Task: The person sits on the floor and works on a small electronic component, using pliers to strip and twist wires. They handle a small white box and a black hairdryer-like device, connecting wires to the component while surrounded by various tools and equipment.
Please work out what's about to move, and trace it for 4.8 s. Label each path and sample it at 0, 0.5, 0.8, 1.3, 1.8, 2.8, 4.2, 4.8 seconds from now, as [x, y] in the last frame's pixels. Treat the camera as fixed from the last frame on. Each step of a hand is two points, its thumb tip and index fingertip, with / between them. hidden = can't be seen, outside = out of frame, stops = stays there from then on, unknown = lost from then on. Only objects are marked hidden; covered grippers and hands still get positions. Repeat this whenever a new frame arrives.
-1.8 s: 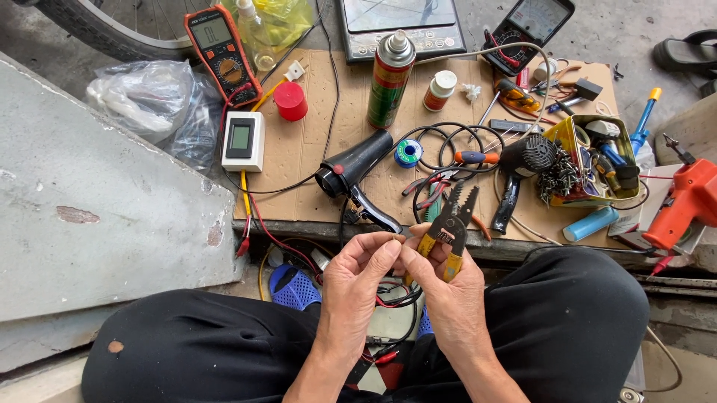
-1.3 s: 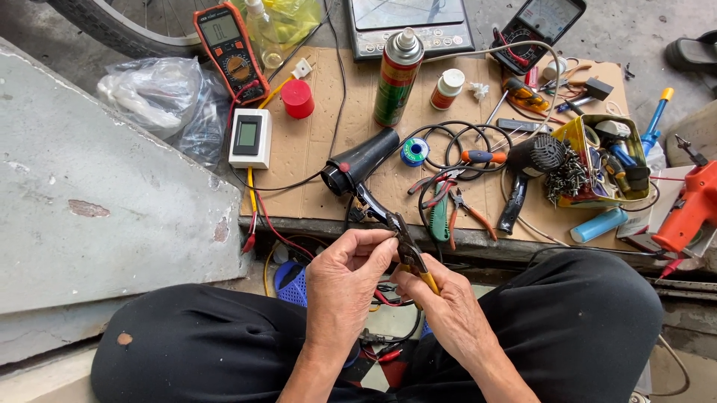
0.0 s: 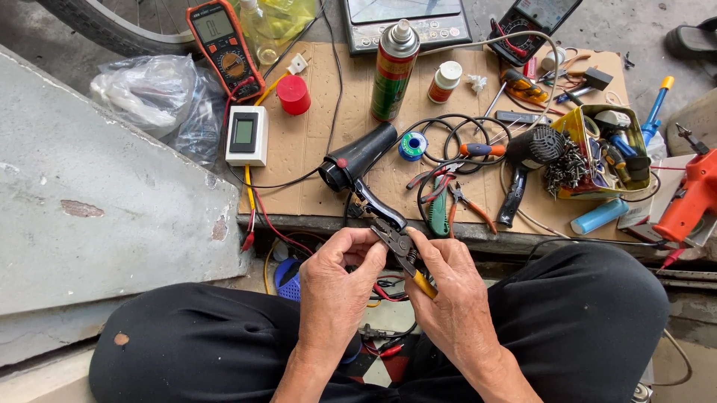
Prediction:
yellow-handled wire stripper: [402, 252] [406, 252] [406, 254] [403, 253] [424, 252] hidden [488, 180] [488, 180]
orange-handled cutting pliers: [460, 203] [460, 203] [460, 203] [460, 203] [460, 203] [460, 203] [505, 228] [460, 242]
small component with thin wire leads: [381, 240] [386, 240] [387, 242] [384, 242] [391, 236] [428, 252] [447, 224] [441, 220]
left hand: [384, 245]/[387, 244] [387, 245]/[389, 243] [387, 246]/[390, 246] [388, 247]/[390, 241] [388, 244]/[390, 241] [424, 256]/[424, 252] [445, 230]/[447, 231] [439, 225]/[442, 227]
right hand: [411, 279]/[412, 226] [414, 276]/[414, 228] [414, 278]/[414, 233] [412, 279]/[414, 227] [414, 261]/[415, 231] [612, 224]/[599, 240] [524, 219]/[481, 201] [452, 251]/[435, 226]

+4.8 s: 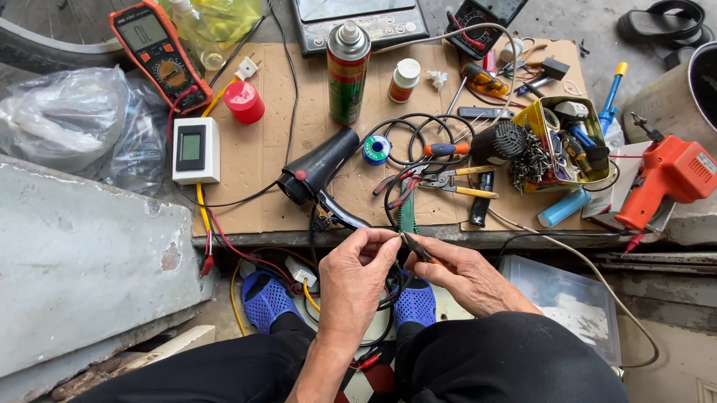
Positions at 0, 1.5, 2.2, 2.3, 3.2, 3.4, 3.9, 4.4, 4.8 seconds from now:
orange-handled cutting pliers: [423, 253] [429, 258] [451, 210] stops
small component with thin wire leads: [400, 235] [400, 240] [381, 227] [389, 228] [392, 235] stops
left hand: [398, 240]/[402, 241] [397, 247]/[399, 242] [379, 234]/[378, 229] [383, 234]/[383, 228] [390, 242]/[392, 235] [387, 241]/[391, 236] [382, 245]/[384, 237] stops
right hand: [415, 266]/[398, 238] [414, 261]/[404, 235] [410, 233]/[410, 209] [391, 259]/[390, 238] [396, 252]/[395, 242] [395, 254]/[394, 242] [402, 250]/[388, 224] [400, 250]/[385, 234] [405, 247]/[396, 232]

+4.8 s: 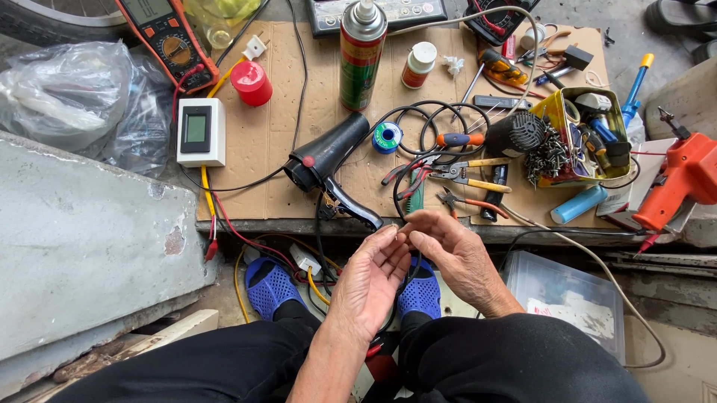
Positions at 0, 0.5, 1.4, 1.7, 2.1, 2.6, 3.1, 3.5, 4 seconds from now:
small component with thin wire leads: [399, 227] [398, 226] [397, 227] [396, 227] [386, 224] [390, 219] [376, 222] [386, 227] [390, 234]
left hand: [391, 234]/[393, 227] [393, 231]/[391, 224] [390, 231]/[390, 226] [388, 229]/[395, 225] [385, 229]/[386, 225] [388, 224]/[390, 225] [371, 225]/[373, 223] [383, 232]/[384, 231] [386, 238]/[388, 237]
right hand: [414, 238]/[405, 222] [400, 240]/[394, 241] [398, 244]/[395, 246] [400, 242]/[397, 245] [425, 224]/[427, 214] [465, 202]/[463, 202] [447, 239]/[448, 236] [457, 262]/[453, 268] [461, 275]/[456, 283]

